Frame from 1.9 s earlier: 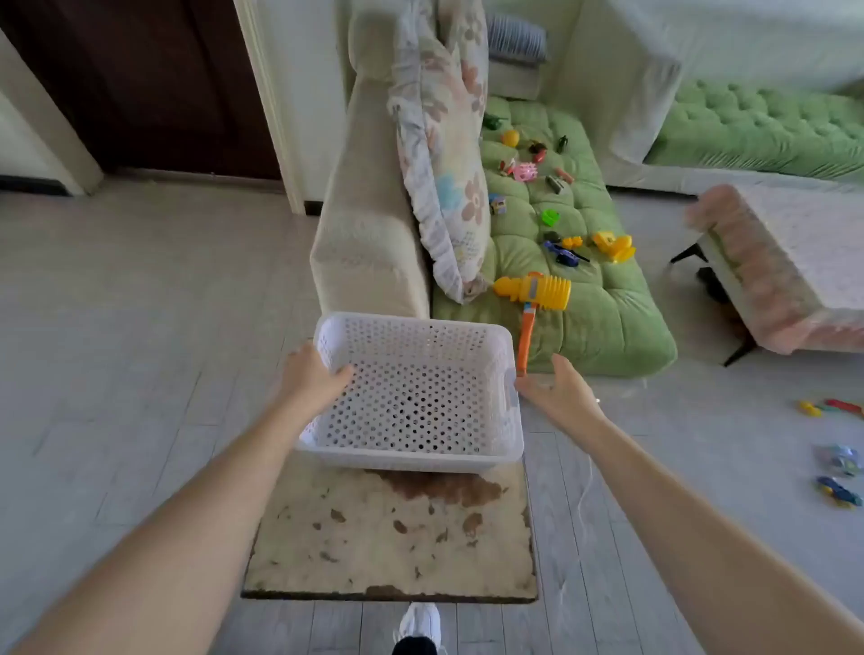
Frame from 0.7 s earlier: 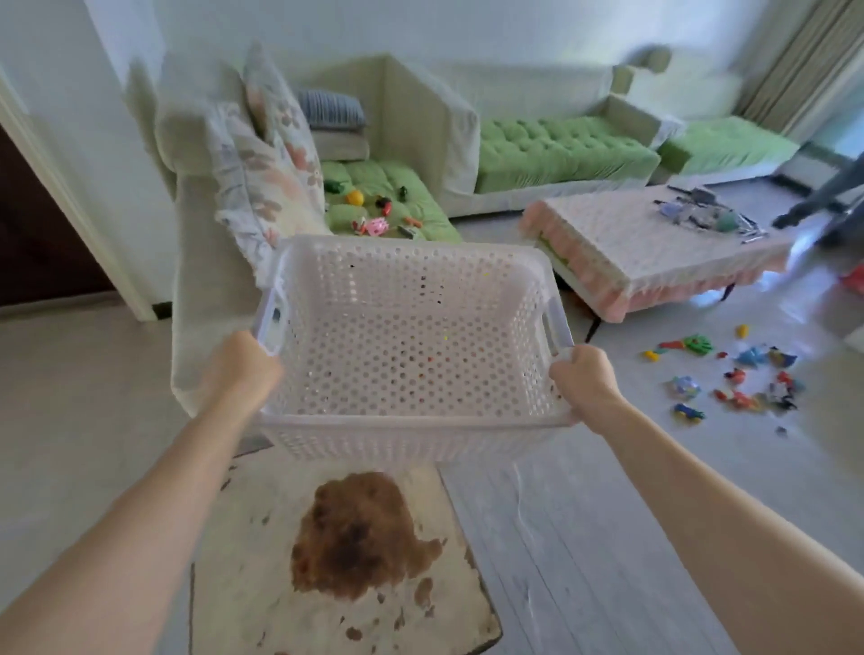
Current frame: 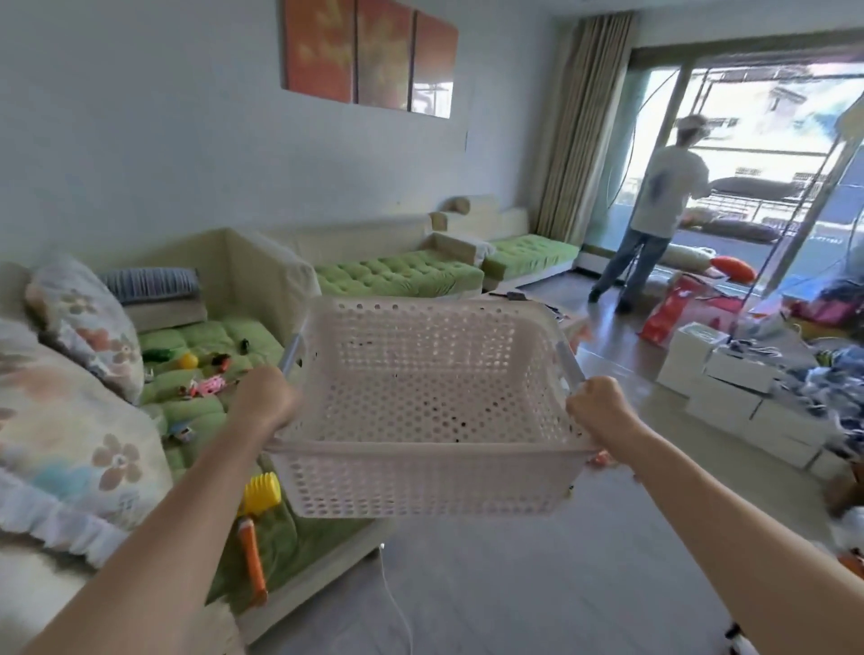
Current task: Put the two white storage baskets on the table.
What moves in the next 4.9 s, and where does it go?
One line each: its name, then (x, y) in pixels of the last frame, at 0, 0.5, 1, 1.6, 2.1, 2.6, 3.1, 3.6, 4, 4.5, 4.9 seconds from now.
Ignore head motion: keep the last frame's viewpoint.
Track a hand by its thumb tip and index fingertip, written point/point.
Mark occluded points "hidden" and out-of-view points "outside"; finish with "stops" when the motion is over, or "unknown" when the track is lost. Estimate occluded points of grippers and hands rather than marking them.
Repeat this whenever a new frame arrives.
white perforated basket with grey-blue handles: (432, 402) (483, 326) (494, 276) (501, 258) (483, 264) (471, 297) (466, 320) (467, 320) (466, 317) (467, 320) (458, 317)
white perforated basket with slot handles: (432, 429) (481, 348) (491, 294) (500, 272) (481, 274) (471, 305) hidden hidden hidden hidden hidden
left hand: (291, 387)/(282, 392) (386, 311)/(384, 316) (420, 267)/(421, 271) (449, 255)/(443, 258) (442, 265)/(438, 268) (435, 306)/(432, 309) (433, 329)/(429, 332) (458, 315)/(460, 318) (471, 327)/(468, 333) (464, 333)/(460, 335) (434, 326)/(436, 325)
right hand: (578, 405)/(570, 406) (581, 337)/(576, 335) (564, 293)/(559, 294) (549, 269)/(548, 268) (522, 273)/(520, 274) (507, 303)/(505, 303) (501, 328)/(501, 327) (493, 312)/(492, 311) (471, 307)/(468, 307) (475, 310)/(470, 313) (480, 319)/(478, 320)

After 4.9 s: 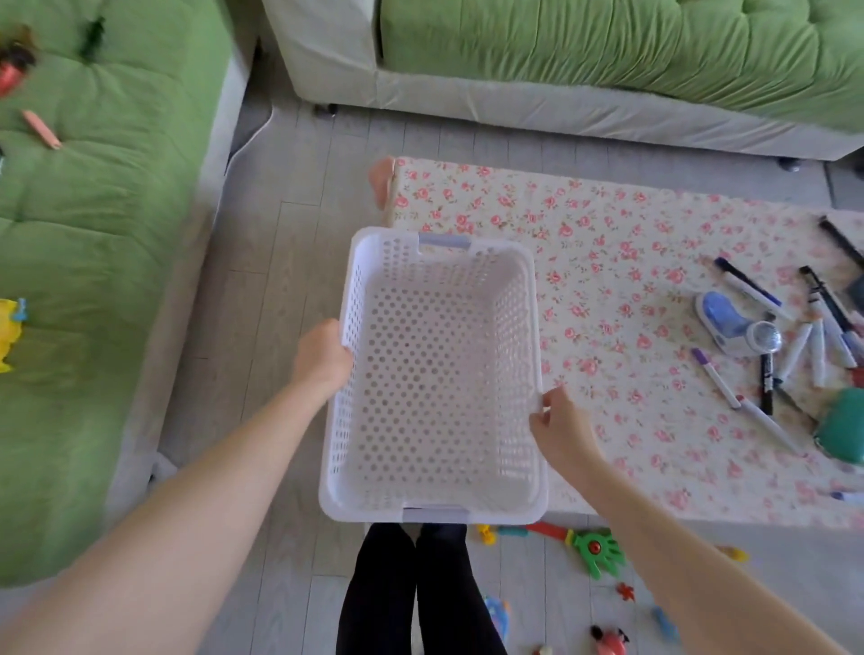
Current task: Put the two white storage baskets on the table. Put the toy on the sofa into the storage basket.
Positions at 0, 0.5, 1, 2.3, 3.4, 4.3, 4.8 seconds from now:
white perforated basket with grey-blue handles: (435, 378) (429, 382) (516, 391) (628, 392) (623, 395) hidden hidden
white perforated basket with slot handles: hidden hidden (440, 395) (440, 395) (432, 381) outside outside
left hand: (339, 344)/(343, 348) (333, 347)/(333, 344) (386, 303)/(383, 304) (541, 372)/(536, 354) (365, 399)/(332, 389) outside outside
right hand: (538, 413)/(534, 408) (524, 421)/(526, 417) (661, 412)/(664, 420) (713, 434)/(713, 427) (528, 402)/(519, 401) (130, 380)/(111, 354) outside

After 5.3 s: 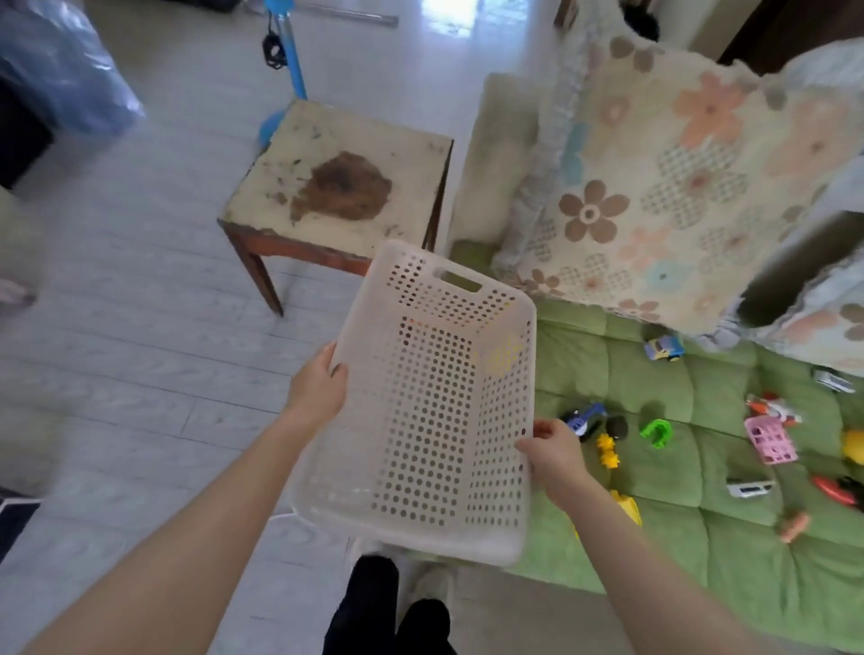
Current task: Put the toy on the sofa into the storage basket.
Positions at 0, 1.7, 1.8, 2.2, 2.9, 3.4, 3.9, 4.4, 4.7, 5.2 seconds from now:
white perforated basket with slot handles: (421, 405) (372, 315) (378, 314) (410, 319) (475, 380) (480, 385) (528, 394) (524, 407) stops
yellow toy hammer with orange handle: hidden hidden (526, 343) (561, 376) (492, 341) (473, 355) (512, 368) stops
yellow duck-shaped toy with blue trim: (625, 509) (625, 509) (625, 509) (625, 509) (625, 509) (625, 509) (625, 509) (607, 519) (611, 493) (524, 469)
left hand: (341, 359)/(342, 340) (321, 298)/(319, 276) (328, 297)/(325, 274) (358, 292)/(358, 267) (415, 342)/(420, 323) (418, 351)/(424, 335) (460, 372)/(457, 352) (460, 400)/(451, 377) (460, 398)/(450, 377) (455, 405)/(448, 376)

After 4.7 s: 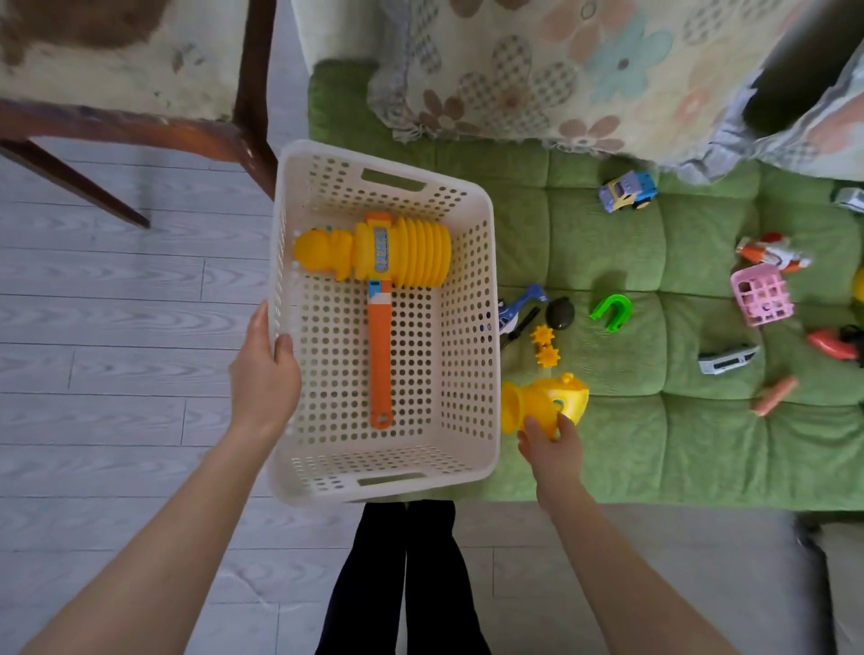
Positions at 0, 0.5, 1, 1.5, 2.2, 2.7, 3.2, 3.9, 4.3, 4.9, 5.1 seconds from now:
white perforated basket with slot handles: (386, 324) (383, 326) (373, 304) (368, 267) (371, 261) (409, 299) (427, 279) (416, 279) (415, 281) (424, 282) (431, 281)
yellow duck-shaped toy with blue trim: (544, 405) (439, 391) (463, 380) stops
blue toy helicopter: (517, 311) (517, 311) (517, 311) (513, 310) (496, 290) (352, 333) (372, 327) stops
small yellow gear toy: (545, 346) (545, 346) (545, 346) (545, 346) (545, 346) (545, 346) (545, 346) (562, 316) (453, 301) (499, 288) (499, 288)
left hand: (282, 332)/(270, 299) (278, 344)/(266, 298) (260, 314)/(254, 264) (268, 272)/(258, 224) (271, 272)/(254, 228) (300, 306)/(293, 262) (329, 288)/(318, 244) (321, 289)/(315, 254) (321, 288)/(304, 251) (329, 288)/(320, 252) (340, 287)/(330, 250)
right hand: (530, 419)/(536, 412) (441, 432)/(433, 404) (530, 348)/(525, 351) (482, 307)/(500, 325) (470, 303)/(494, 295) (328, 360)/(348, 354) (568, 326)/(564, 328) (552, 316)/(558, 325) (451, 304)/(458, 299) (568, 300)/(567, 302) (544, 319)/(568, 317)

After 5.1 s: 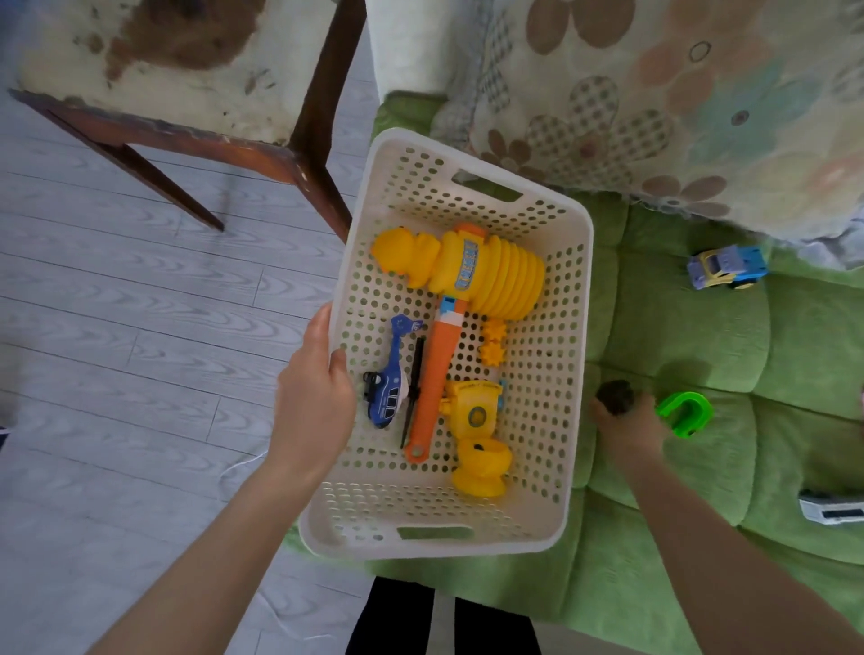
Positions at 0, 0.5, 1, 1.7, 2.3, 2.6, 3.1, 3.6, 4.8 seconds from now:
white perforated basket with slot handles: (450, 351) (460, 359) (524, 389) (589, 362) (577, 375) (581, 353) (559, 312) (613, 326) (806, 408)
dark oval toy: (616, 397) (625, 359) (544, 337) stops
green U-shaped toy: (684, 413) (684, 413) (684, 413) (705, 409) (588, 377) outside stops
blue and purple toy truck: (726, 267) (726, 267) (726, 267) (726, 267) (726, 267) (726, 267) (719, 267) (624, 328) (533, 458)
left hand: (339, 344)/(338, 299) (344, 347)/(342, 295) (400, 351)/(402, 295) (488, 357)/(479, 308) (471, 339)/(458, 301) (462, 318)/(457, 294) (455, 293)/(445, 254) (495, 303)/(486, 269) (702, 367)/(672, 324)
right hand: (593, 404)/(625, 406) (612, 370)/(646, 351) (636, 373)/(644, 360) (724, 419)/(718, 416) (618, 385)/(609, 369) (747, 272)/(732, 276) (715, 242)/(721, 256) (664, 347)/(655, 338) outside

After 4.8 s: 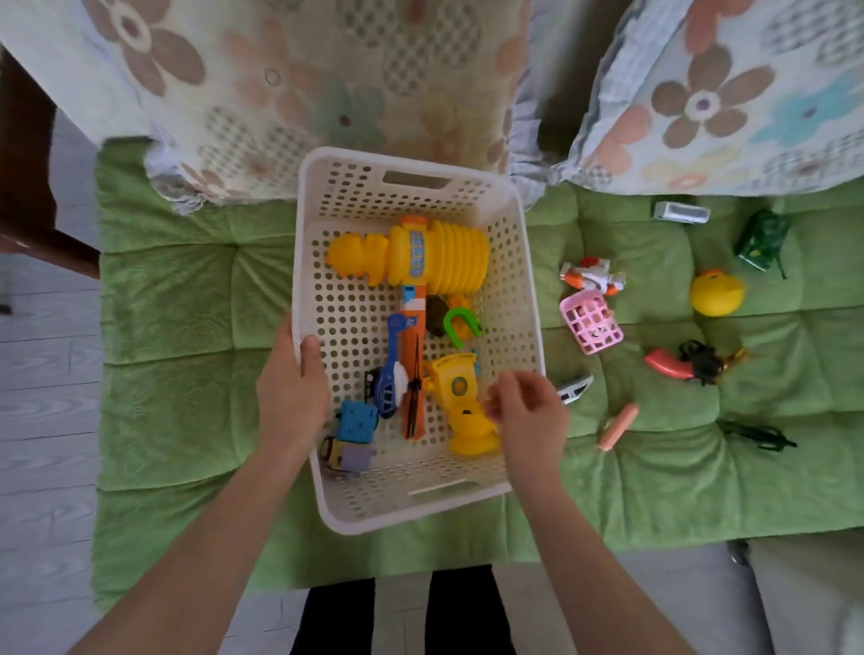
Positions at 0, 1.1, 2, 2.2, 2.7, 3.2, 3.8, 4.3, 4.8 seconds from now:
white perforated basket with slot handles: (416, 338) (435, 324) (516, 332) (510, 326) (507, 316) (497, 311) (476, 311) stops
white toy train: (572, 390) (526, 359) (494, 398) stops
toy sausage: (618, 425) (618, 425) (618, 425) (619, 427) (632, 378) (479, 421) (455, 417) stops
small pink toy basket: (591, 321) (591, 321) (591, 321) (591, 321) (591, 321) (591, 321) (588, 319) (590, 333) (592, 350)
left hand: (310, 331)/(301, 303) (334, 327)/(320, 299) (423, 324)/(409, 292) (424, 326)/(408, 296) (419, 322)/(404, 296) (408, 320)/(387, 290) (388, 324)/(370, 297) stops
right hand: (504, 374)/(493, 378) (502, 383)/(511, 392) (632, 414)/(630, 422) (621, 418)/(614, 445) (630, 371)/(624, 380) (481, 418)/(493, 433) (590, 335)/(616, 314) (595, 332)/(607, 318) (611, 352)/(606, 336)

